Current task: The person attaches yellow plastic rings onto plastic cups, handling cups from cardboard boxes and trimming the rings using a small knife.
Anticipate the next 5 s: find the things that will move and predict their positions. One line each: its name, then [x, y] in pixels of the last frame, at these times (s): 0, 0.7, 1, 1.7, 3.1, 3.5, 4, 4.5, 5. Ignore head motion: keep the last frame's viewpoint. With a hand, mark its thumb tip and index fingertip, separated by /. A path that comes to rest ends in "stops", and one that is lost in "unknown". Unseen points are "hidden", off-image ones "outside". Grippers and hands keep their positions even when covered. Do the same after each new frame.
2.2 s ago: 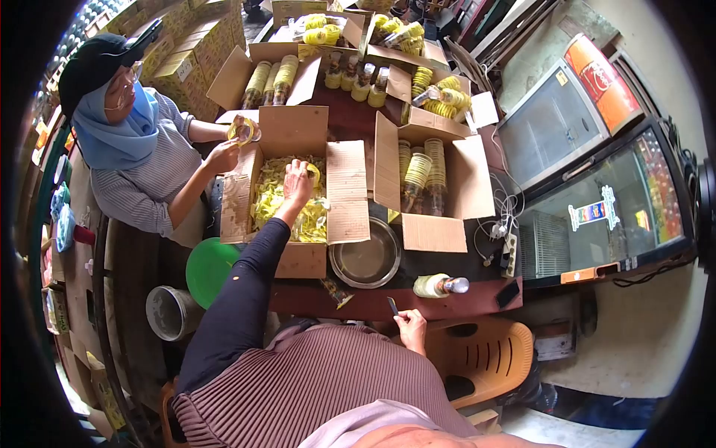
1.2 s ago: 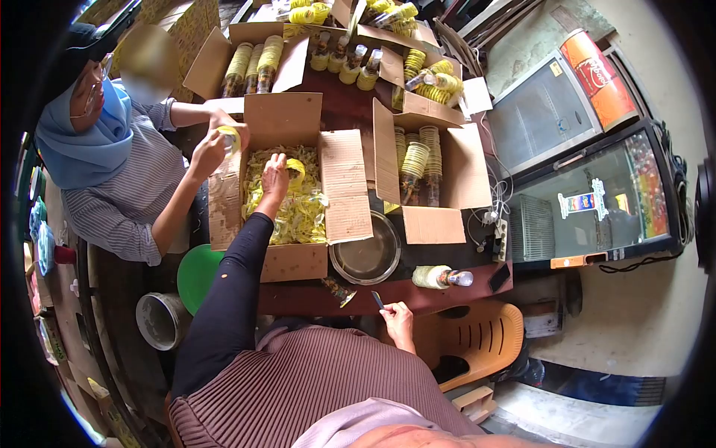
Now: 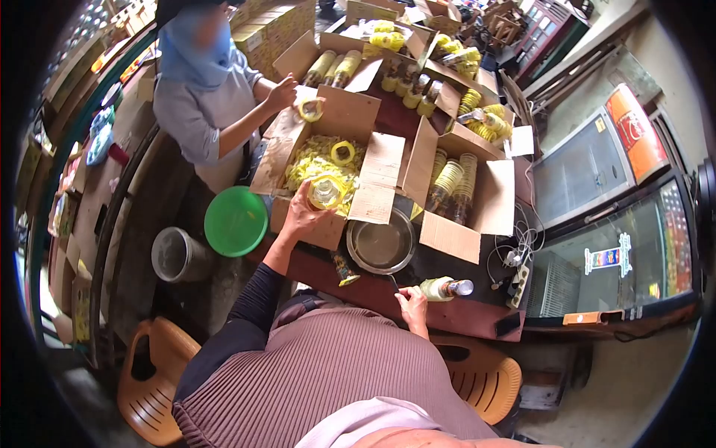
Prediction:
small knife: [396, 284] [391, 288] [388, 283] [340, 235] [300, 208] [298, 207] [307, 211] [315, 220] [322, 216]
clear plastic cup with yellow rim: [324, 194] [217, 326] [232, 341] [255, 198] [287, 194] [285, 195] [292, 201] [297, 213] [303, 208]
left hand: [333, 205]/[320, 178] [220, 318]/[218, 325] [235, 331]/[234, 340] [264, 207]/[251, 185] [287, 203]/[289, 180] [285, 207]/[294, 193] [291, 213]/[294, 194] [300, 224]/[309, 213] [307, 220]/[314, 209]
right hand: [397, 292]/[400, 290] [395, 294]/[397, 291] [391, 291]/[394, 287] [346, 243]/[348, 238] [309, 218]/[308, 207] [307, 217]/[307, 205] [320, 216]/[315, 211] [328, 228]/[325, 218] [336, 225]/[332, 215]

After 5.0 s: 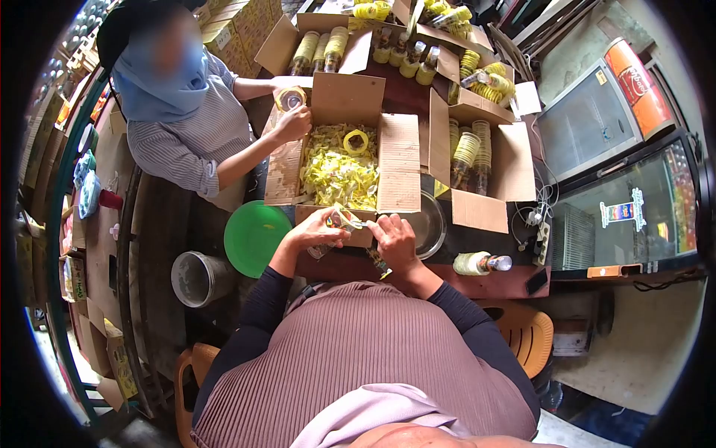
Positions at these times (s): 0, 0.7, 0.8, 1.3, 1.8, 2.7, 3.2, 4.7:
small knife: [360, 224] [365, 211] [364, 213] [367, 205] [369, 213] [371, 207] [374, 210] [367, 199]
clear plastic cup with yellow rim: [338, 221] [336, 215] [333, 218] [340, 211] [344, 210] [345, 216] [349, 211] [340, 205]
left hand: [347, 233]/[349, 218] [349, 214]/[351, 206] [346, 216]/[349, 211] [349, 224]/[351, 205] [356, 222]/[347, 196] [352, 215]/[357, 211] [357, 217]/[350, 203] [351, 209]/[350, 197]
right hand: [377, 231]/[371, 221] [372, 216]/[370, 211] [370, 216]/[370, 213] [379, 213]/[377, 209] [381, 220]/[380, 215] [379, 215]/[377, 209] [384, 217]/[382, 212] [380, 201]/[379, 199]

